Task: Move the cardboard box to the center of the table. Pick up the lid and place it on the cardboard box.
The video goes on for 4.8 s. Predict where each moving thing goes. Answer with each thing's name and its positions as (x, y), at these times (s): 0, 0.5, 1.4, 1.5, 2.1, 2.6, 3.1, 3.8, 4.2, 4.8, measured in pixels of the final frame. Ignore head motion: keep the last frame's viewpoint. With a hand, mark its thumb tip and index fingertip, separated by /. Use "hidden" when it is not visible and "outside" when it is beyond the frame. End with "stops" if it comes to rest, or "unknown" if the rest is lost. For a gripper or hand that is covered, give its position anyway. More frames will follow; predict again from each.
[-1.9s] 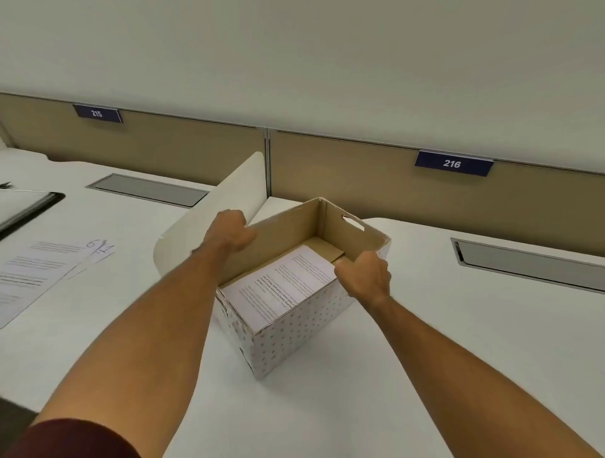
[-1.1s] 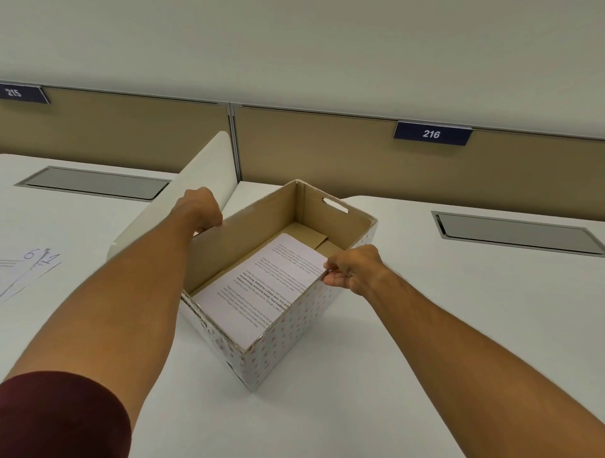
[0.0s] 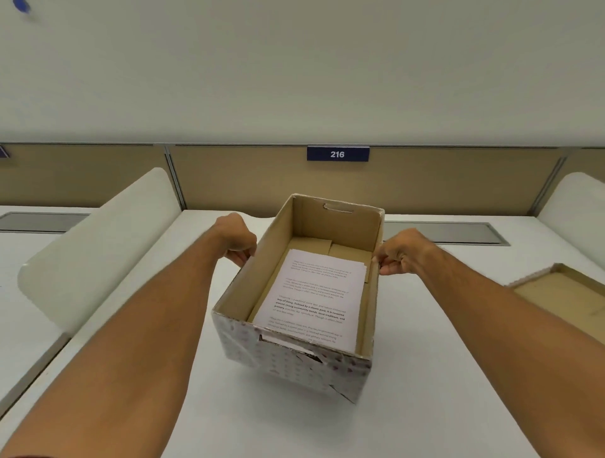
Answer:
cardboard box with heart pattern: (307, 297) (392, 307) (393, 301) (392, 300) (394, 306) stops
box lid with pink hearts: (569, 300) (569, 300) (569, 300) (569, 300) (569, 300) (569, 300) (569, 300) (564, 343) (571, 322) (523, 259)
left hand: (252, 255)/(250, 254) (322, 271)/(322, 273) (327, 271)/(327, 273) (327, 272)/(326, 274) (440, 260)/(411, 222) (548, 307)/(508, 246) (583, 343)/(541, 285) (573, 349)/(523, 305) (577, 338)/(530, 296) (579, 302)/(529, 291)
right hand: (382, 263)/(381, 260) (441, 258)/(442, 258) (438, 259)/(445, 261) (439, 258)/(446, 261) (478, 264)/(500, 240) (570, 306)/(603, 263) outside outside outside outside

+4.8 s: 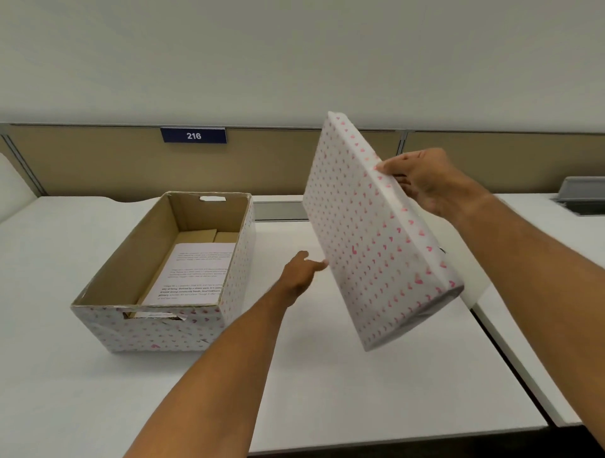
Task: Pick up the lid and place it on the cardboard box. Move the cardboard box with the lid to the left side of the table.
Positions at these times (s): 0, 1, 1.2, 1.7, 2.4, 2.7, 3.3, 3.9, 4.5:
cardboard box with heart pattern: (175, 274) (175, 274) (175, 274) (175, 274) (175, 274) (175, 274) (175, 274) (175, 274) (161, 332)
box lid with pink hearts: (373, 231) (313, 223) (275, 222) (203, 228) (196, 247) (193, 247) (193, 253) (187, 249) (188, 250)
left hand: (325, 260)/(307, 255) (230, 213)/(234, 216) (193, 207)/(193, 211) (129, 202)/(129, 207) (128, 223)/(128, 229) (129, 222)/(129, 228) (136, 231)/(134, 236) (120, 247)/(122, 245) (132, 238)/(128, 241)
right hand: (377, 168)/(377, 170) (364, 183)/(361, 186) (322, 184)/(323, 189) (243, 205)/(253, 211) (229, 224)/(239, 230) (228, 224)/(237, 230) (230, 232)/(237, 236) (225, 242)/(238, 244) (228, 235)/(234, 236)

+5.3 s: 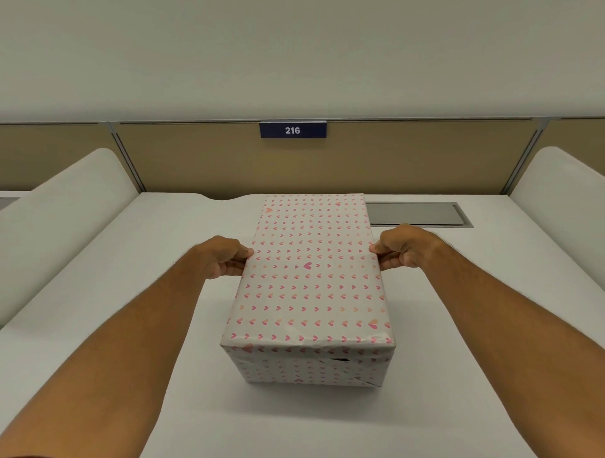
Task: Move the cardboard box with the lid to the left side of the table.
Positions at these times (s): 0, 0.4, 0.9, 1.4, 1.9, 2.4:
cardboard box with heart pattern: (312, 368) (291, 371) (204, 343) (119, 298) (101, 272) (98, 267)
box lid with pink hearts: (309, 266) (283, 264) (210, 244) (141, 220) (122, 207) (118, 204)
left hand: (254, 256)/(251, 257) (222, 258)/(220, 259) (144, 238)/(146, 238) (91, 211)/(94, 213) (79, 197)/(78, 200) (73, 191)/(79, 196)
right hand: (370, 250)/(373, 250) (347, 241)/(346, 243) (265, 221)/(267, 223) (192, 205)/(195, 205) (165, 193)/(169, 193) (161, 190)/(165, 190)

